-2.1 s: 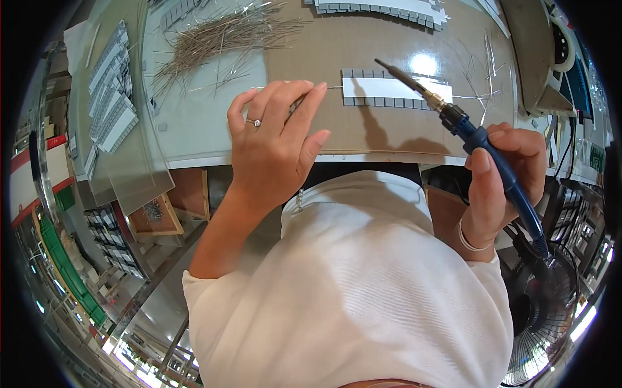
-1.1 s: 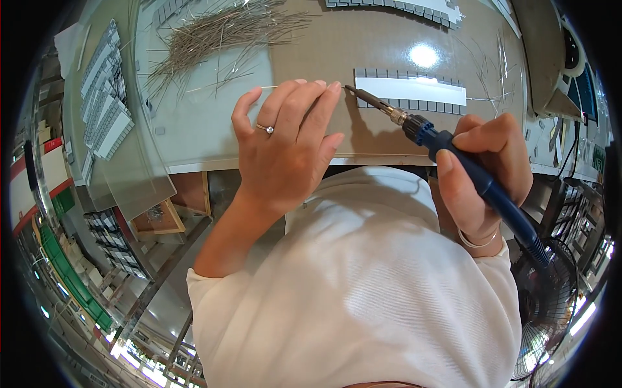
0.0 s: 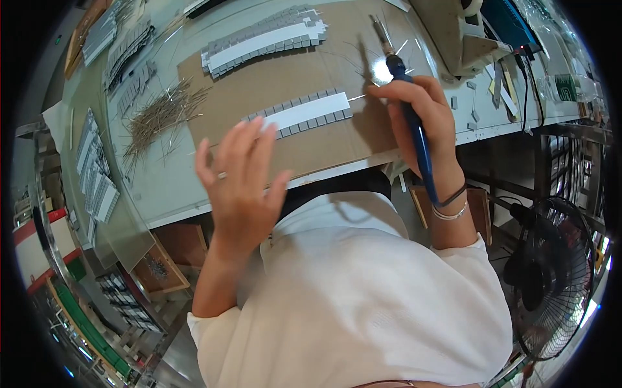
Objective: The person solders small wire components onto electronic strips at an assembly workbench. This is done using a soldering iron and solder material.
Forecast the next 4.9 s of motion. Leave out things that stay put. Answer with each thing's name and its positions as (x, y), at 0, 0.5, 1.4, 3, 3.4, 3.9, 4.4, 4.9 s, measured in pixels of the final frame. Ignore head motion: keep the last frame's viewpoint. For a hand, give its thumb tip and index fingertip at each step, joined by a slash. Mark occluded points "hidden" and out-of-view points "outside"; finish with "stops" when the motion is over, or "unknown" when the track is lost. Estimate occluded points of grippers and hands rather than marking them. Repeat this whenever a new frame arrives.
blue soldering iron: (407, 102) (440, 112) (446, 108) (383, 89) (402, 107) (418, 109) (395, 116) (388, 116)
gray and white cell strip: (296, 114) (308, 118) (299, 180) hidden hidden hidden hidden hidden
gray and white cell strip: (260, 46) (260, 46) (260, 46) (261, 60) (294, 123) (286, 130) stops
thin metal wire: hidden hidden hidden hidden hidden (376, 101) (366, 108) (361, 107)
left hand: (278, 174)/(266, 130) (329, 176)/(313, 125) (293, 189)/(300, 175) (247, 79)/(250, 46) (301, 151)/(307, 119) (346, 149)/(350, 111) (318, 146)/(326, 115) (321, 151)/(326, 120)
right hand: (403, 103)/(388, 92) (426, 105)/(422, 90) (424, 85)/(427, 68) (373, 111)/(363, 87) (391, 127)/(380, 105) (394, 130)/(390, 106) (388, 129)/(372, 110) (381, 125)/(363, 111)

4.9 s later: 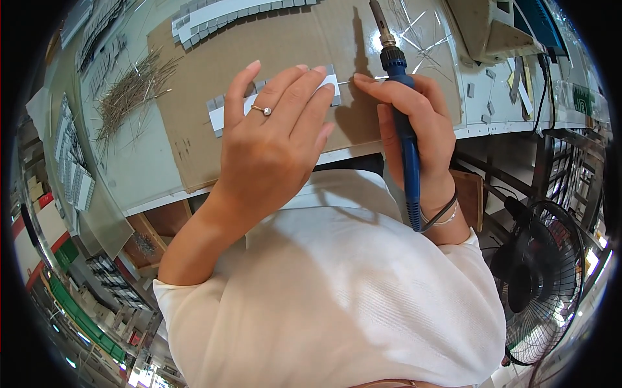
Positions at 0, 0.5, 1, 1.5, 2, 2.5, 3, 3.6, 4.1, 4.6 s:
blue soldering iron: (400, 95) (401, 94) (459, 160) (448, 140) (492, 115) (445, 99) (400, 123) (391, 137) (374, 135) (364, 140)
left hand: (315, 127)/(324, 92) (332, 130)/(335, 91) (331, 134)/(327, 96) (328, 137)/(332, 96) (200, 149)/(193, 134) (230, 158)/(191, 121) (232, 167)/(189, 125) (190, 166)/(154, 135) (180, 153)/(159, 135) (204, 164)/(168, 132)
right hand: (389, 105)/(370, 85) (369, 128)/(379, 85) (452, 181)/(479, 152) (455, 149)/(469, 141) (514, 126)/(511, 115) (472, 108)/(471, 93) (428, 133)/(434, 114) (410, 147)/(422, 119) (398, 146)/(406, 116) (388, 152)/(395, 121)

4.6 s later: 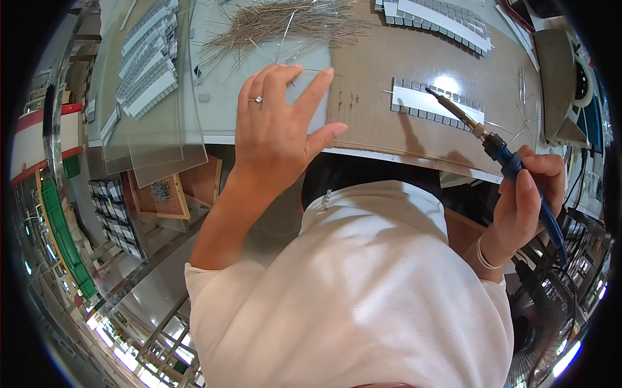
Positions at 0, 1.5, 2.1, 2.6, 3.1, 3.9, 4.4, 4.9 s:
blue soldering iron: (510, 165) (500, 155) (467, 148) (506, 136) (593, 172) (535, 148) (526, 141) (528, 147)
gray and white cell strip: (438, 104) (438, 104) (438, 104) (438, 104) (438, 104) (404, 155) outside outside
thin metal wire: (301, 69) (354, 86) (353, 87) (355, 85) (366, 84) (321, 98) hidden hidden
left hand: (341, 125)/(324, 77) (379, 152)/(363, 88) (383, 155)/(365, 90) (389, 156)/(366, 87) (394, 145)/(374, 68) (396, 160)/(407, 162) outside (439, 50)/(447, 21)
right hand: (528, 175)/(527, 161) (501, 169)/(519, 153) (466, 159)/(483, 150) (525, 133)/(523, 136) (597, 208)/(590, 163) (520, 138)/(527, 135) (512, 138)/(518, 126) (516, 145)/(522, 133)

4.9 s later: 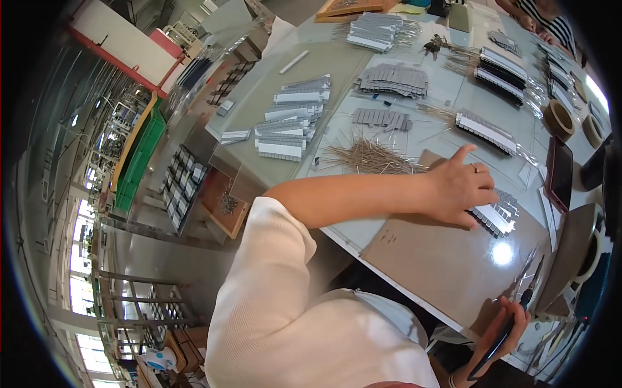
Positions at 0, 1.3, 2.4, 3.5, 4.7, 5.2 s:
blue soldering iron: (513, 315) (509, 309) (507, 305) (508, 304) (515, 310) (511, 328)
gray and white cell strip: (478, 206) (443, 258) (448, 254) (448, 254) (443, 259) (438, 263)
left hand: (473, 223)/(489, 201) (442, 268)/(462, 249) (467, 308)/(477, 290) (469, 315)/(479, 302) (458, 311)/(482, 289) (467, 296)/(479, 292)
right hand: (504, 312)/(512, 303) (501, 304)/(515, 289) (500, 301)/(512, 288) (497, 300)/(510, 288) (506, 307)/(514, 293) (504, 313)/(511, 309)

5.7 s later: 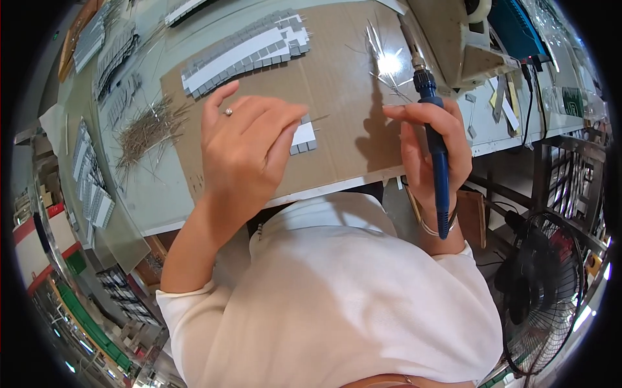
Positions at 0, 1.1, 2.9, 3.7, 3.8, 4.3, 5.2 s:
blue soldering iron: (431, 112) (404, 127) (401, 155) (392, 142) (367, 155) (284, 168) (249, 172)
thin metal wire: (313, 119) (337, 117) (337, 117) (337, 117) (337, 117) (337, 117) hidden
thin metal wire: hidden hidden hidden (184, 161) (179, 159) (192, 151) (193, 152)
left hand: (284, 122)/(293, 115) (290, 174)/(284, 139) (292, 176)/(290, 143) (217, 194)/(203, 167) (222, 189)/(205, 158) (226, 183)/(209, 147) (229, 185)/(205, 148)
right hand: (406, 124)/(402, 110) (375, 148)/(380, 124) (403, 166)/(432, 155) (400, 151)/(421, 129) (369, 164)/(397, 138) (284, 186)/(305, 154) (244, 197)/(267, 170)

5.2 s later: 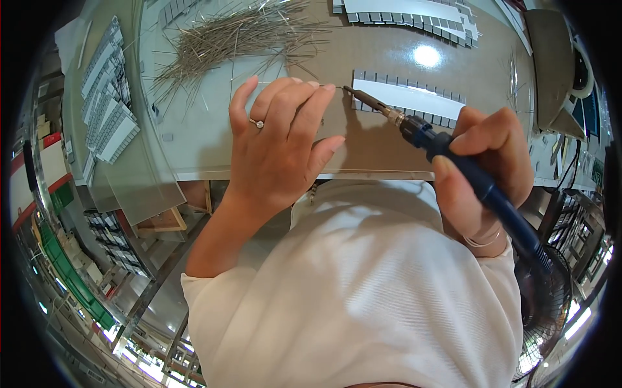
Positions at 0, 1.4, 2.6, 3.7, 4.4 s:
blue soldering iron: (442, 147) (550, 135) (523, 142) (514, 148) (502, 143)
gray and white cell strip: (409, 99) (409, 99) outside outside hidden
gray and white cell strip: (404, 9) (404, 9) (404, 9) (430, 90) (427, 109)
thin metal wire: hidden hidden (501, 113) (505, 123) (485, 123)
left hand: (332, 140)/(332, 87) (362, 124)/(355, 68) outside (414, 104)/(441, 77) (424, 155)/(445, 118)
right hand: (433, 174)/(464, 154) (559, 168)/(559, 155) (502, 136)/(517, 132) (489, 153)/(506, 140) (479, 155)/(490, 142)

